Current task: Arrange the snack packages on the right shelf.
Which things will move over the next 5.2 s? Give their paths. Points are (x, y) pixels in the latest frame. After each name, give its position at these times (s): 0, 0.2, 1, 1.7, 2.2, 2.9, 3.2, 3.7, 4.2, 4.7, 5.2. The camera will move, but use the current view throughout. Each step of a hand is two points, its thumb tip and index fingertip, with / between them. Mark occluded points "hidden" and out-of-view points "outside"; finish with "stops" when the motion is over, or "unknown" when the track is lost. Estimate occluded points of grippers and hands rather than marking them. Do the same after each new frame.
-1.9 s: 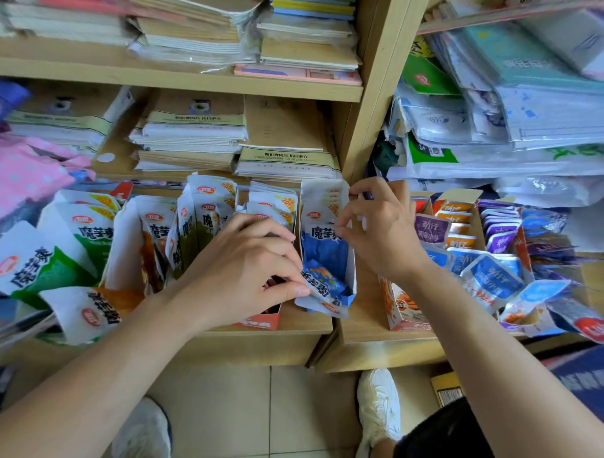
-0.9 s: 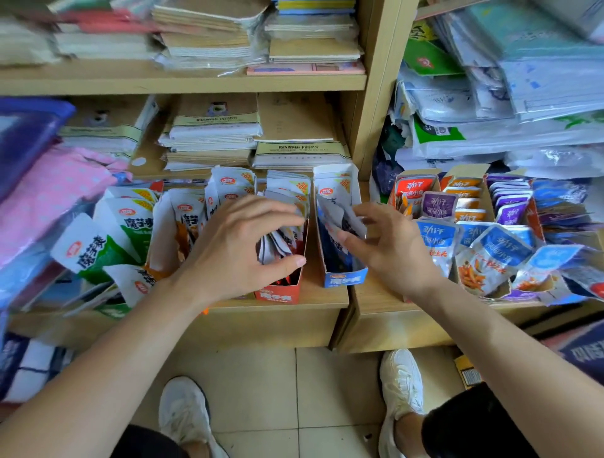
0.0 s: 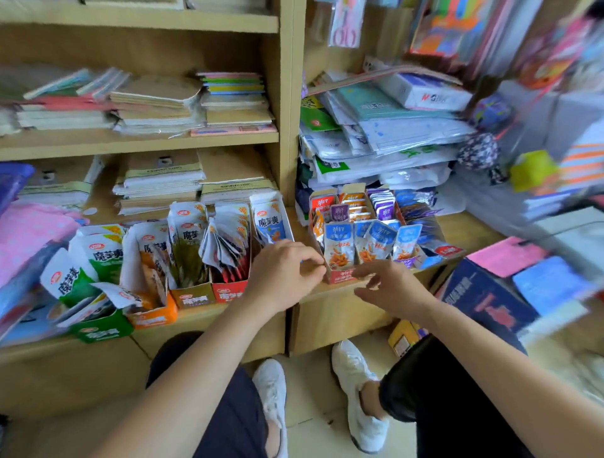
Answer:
purple-topped snack packet: hidden hidden hidden (419, 215) (439, 198) (415, 198) (404, 215) (398, 227) (391, 222) stops
orange-topped snack packet: hidden hidden hidden hidden hidden hidden hidden hidden hidden (413, 220) (423, 206)
bunch of blue-topped snack packets: (376, 242) (376, 242) (372, 245) (387, 235) (393, 228) (380, 226) (374, 224) (372, 224) hidden hidden hidden
bunch of blue-topped snack packets: (407, 242) (407, 242) (407, 242) (407, 242) (412, 240) (413, 249) (421, 252) (423, 250) (414, 244) stops
left hand: (323, 265)/(323, 264) (341, 246)/(340, 228) (335, 247)/(335, 235) (395, 246)/(397, 215) (410, 251)/(406, 236) (418, 251)/(414, 240) (417, 253)/(410, 250) (413, 248)/(410, 248) (406, 241)/(404, 236) (403, 234)/(403, 228) (404, 235)/(404, 228)
right hand: (356, 291)/(352, 275) (372, 264)/(373, 246) (377, 242)/(374, 213) (432, 222)/(427, 209) (468, 189)/(465, 190) (439, 187)/(437, 188) (423, 198)/(421, 198) (405, 219)/(398, 210) (433, 217)/(435, 199) (423, 226)/(419, 219) (442, 203)/(442, 204)

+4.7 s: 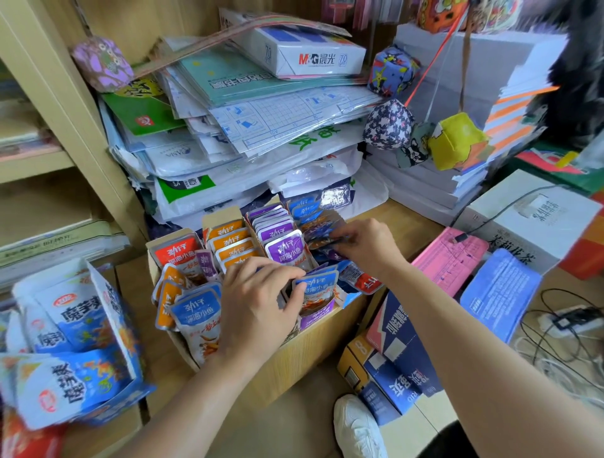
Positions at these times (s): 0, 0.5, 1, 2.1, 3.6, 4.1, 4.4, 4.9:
orange-topped snack packet: (324, 238) (330, 221) (267, 220) (241, 260) stops
purple-topped snack packet: hidden hidden hidden hidden (374, 209) (304, 251) (291, 259) (291, 259)
purple-topped snack packet: hidden hidden hidden hidden (310, 183) (197, 233) (190, 237) (279, 247)
bunch of blue-topped snack packets: (318, 288) (316, 289) (329, 301) stops
left hand: (302, 283)/(299, 273) (304, 284)/(302, 272) (312, 316)/(284, 278) (254, 291)/(243, 269) (260, 181)/(261, 186) (165, 242)/(159, 250) (170, 239)/(164, 248) (252, 248)/(233, 255)
right hand: (337, 247)/(330, 236) (352, 213)/(353, 213) (299, 209)/(292, 211) (334, 249)/(328, 238) (390, 198)/(396, 215) (316, 234)/(314, 233) (323, 235)/(320, 223) (313, 269)/(322, 236)

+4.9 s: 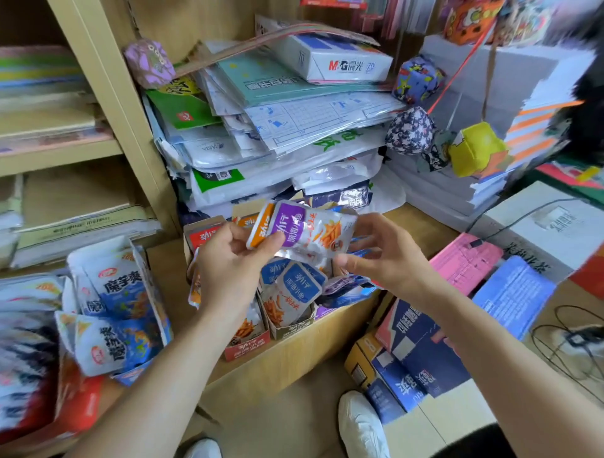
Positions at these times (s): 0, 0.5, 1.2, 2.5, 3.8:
purple-topped snack packet: (313, 229) (357, 213) (309, 249) stops
orange-topped snack packet: (269, 229) (264, 211) (228, 214) (211, 208) (271, 282)
bunch of blue-topped snack packets: (291, 292) (291, 292) (291, 292) (284, 295) (305, 299)
left hand: (280, 236)/(262, 241) (243, 214)/(231, 214) (206, 215)/(205, 215) (203, 206)/(205, 202) (262, 269)/(271, 257)
right hand: (335, 258)/(344, 230) (367, 230)/(373, 211) (326, 247)/(328, 248) (278, 294)/(270, 262) (315, 295)/(297, 278)

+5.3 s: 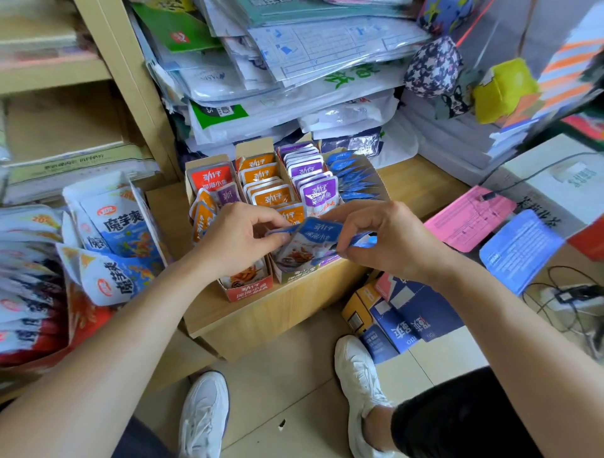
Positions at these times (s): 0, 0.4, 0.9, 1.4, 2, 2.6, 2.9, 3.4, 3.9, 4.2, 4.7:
bunch of blue-topped snack packets: (310, 242) (322, 239) (351, 183) (407, 154) (370, 164) (366, 173) (369, 165) (369, 165) (369, 165) hidden hidden
bunch of blue-topped snack packets: hidden hidden (362, 237) (367, 231) (334, 219) (332, 221) (331, 220) (347, 221) (355, 220) (385, 170) (367, 172)
purple-topped snack packet: hidden hidden hidden hidden hidden hidden hidden (318, 216) (308, 195) (312, 195) (291, 151)
left hand: (285, 234)/(293, 226) (306, 249)/(309, 232) (326, 173)/(325, 150) (377, 248)/(379, 217) (322, 205)/(327, 178) (318, 216)/(318, 193) (316, 216)/(321, 197) (311, 220)/(319, 203) (284, 191)/(288, 167) (291, 190)/(292, 159) (271, 158)/(260, 127)
right hand: (341, 248)/(342, 250) (329, 240)/(323, 226) (340, 195)/(345, 182) (406, 166)/(405, 154) (366, 184)/(377, 151) (364, 190)/(373, 146) (338, 227)/(330, 193) (347, 231)/(351, 206) (360, 218)/(356, 208) (413, 164)/(412, 161) (378, 174)/(378, 163)

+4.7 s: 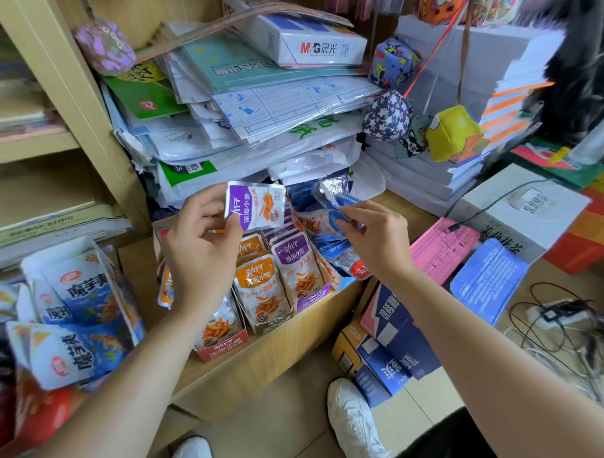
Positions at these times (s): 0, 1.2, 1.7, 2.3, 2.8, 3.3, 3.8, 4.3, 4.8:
bunch of blue-topped snack packets: (332, 217) (347, 216) stops
purple-topped snack packet: (255, 206) hidden (297, 271) stops
red-topped snack packet: (355, 265) hidden (355, 261) (411, 215) (291, 203) (220, 203) (202, 217) (189, 260) (189, 260)
blue-topped snack packet: (217, 323) (217, 323) (217, 323) (217, 323) (217, 323) (168, 317) (140, 333) (141, 339) (160, 329)
left hand: (234, 215)/(221, 187) (337, 282)/(348, 261) (335, 230)/(330, 230) (328, 253)/(331, 234) (232, 261)/(210, 232) (219, 300)/(185, 233) (200, 321)/(188, 283) (194, 327)/(180, 287) (188, 316)/(177, 269)
right hand: (344, 218)/(342, 207) (371, 261)/(371, 248) (369, 272)/(368, 262) (440, 210)/(437, 208) (317, 199)/(316, 195) (245, 202)/(242, 196) (225, 209)/(217, 200) (209, 236)/(192, 212) (229, 288)/(209, 251)

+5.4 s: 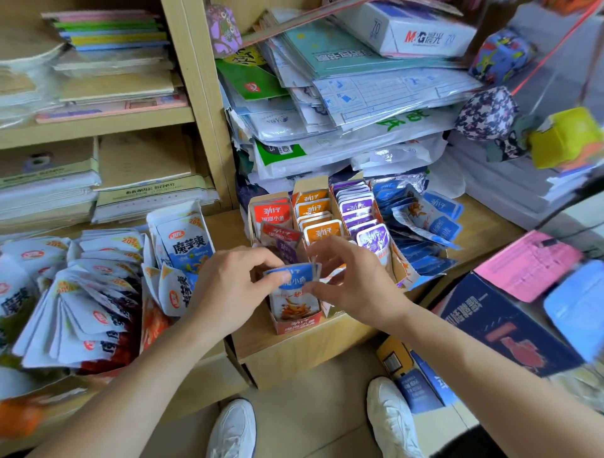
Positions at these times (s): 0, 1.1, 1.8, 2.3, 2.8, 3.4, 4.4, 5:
purple-topped snack packet: (375, 246) (380, 254) (363, 192) (350, 191) (341, 185) (382, 257) (380, 246) (381, 250)
blue-topped snack packet: (293, 291) (488, 206) (394, 210) (383, 207) (452, 195) (432, 213) (443, 209) (443, 209)
blue-topped snack packet: (304, 268) (453, 186) (468, 212) (427, 213) (440, 232) hidden hidden hidden
left hand: (286, 272)/(283, 270) (374, 249)/(370, 216) (365, 216)/(367, 211) (356, 212)/(351, 208) (337, 193)/(329, 185) (372, 250)/(377, 237) (387, 256)/(369, 229) (367, 245)/(378, 229)
right hand: (305, 283)/(308, 252) (483, 207)/(491, 186) (481, 202)/(486, 192) (417, 219)/(423, 193) (472, 190)/(466, 199) (435, 218)/(433, 198) (400, 272)/(397, 248) (390, 283)/(388, 238)

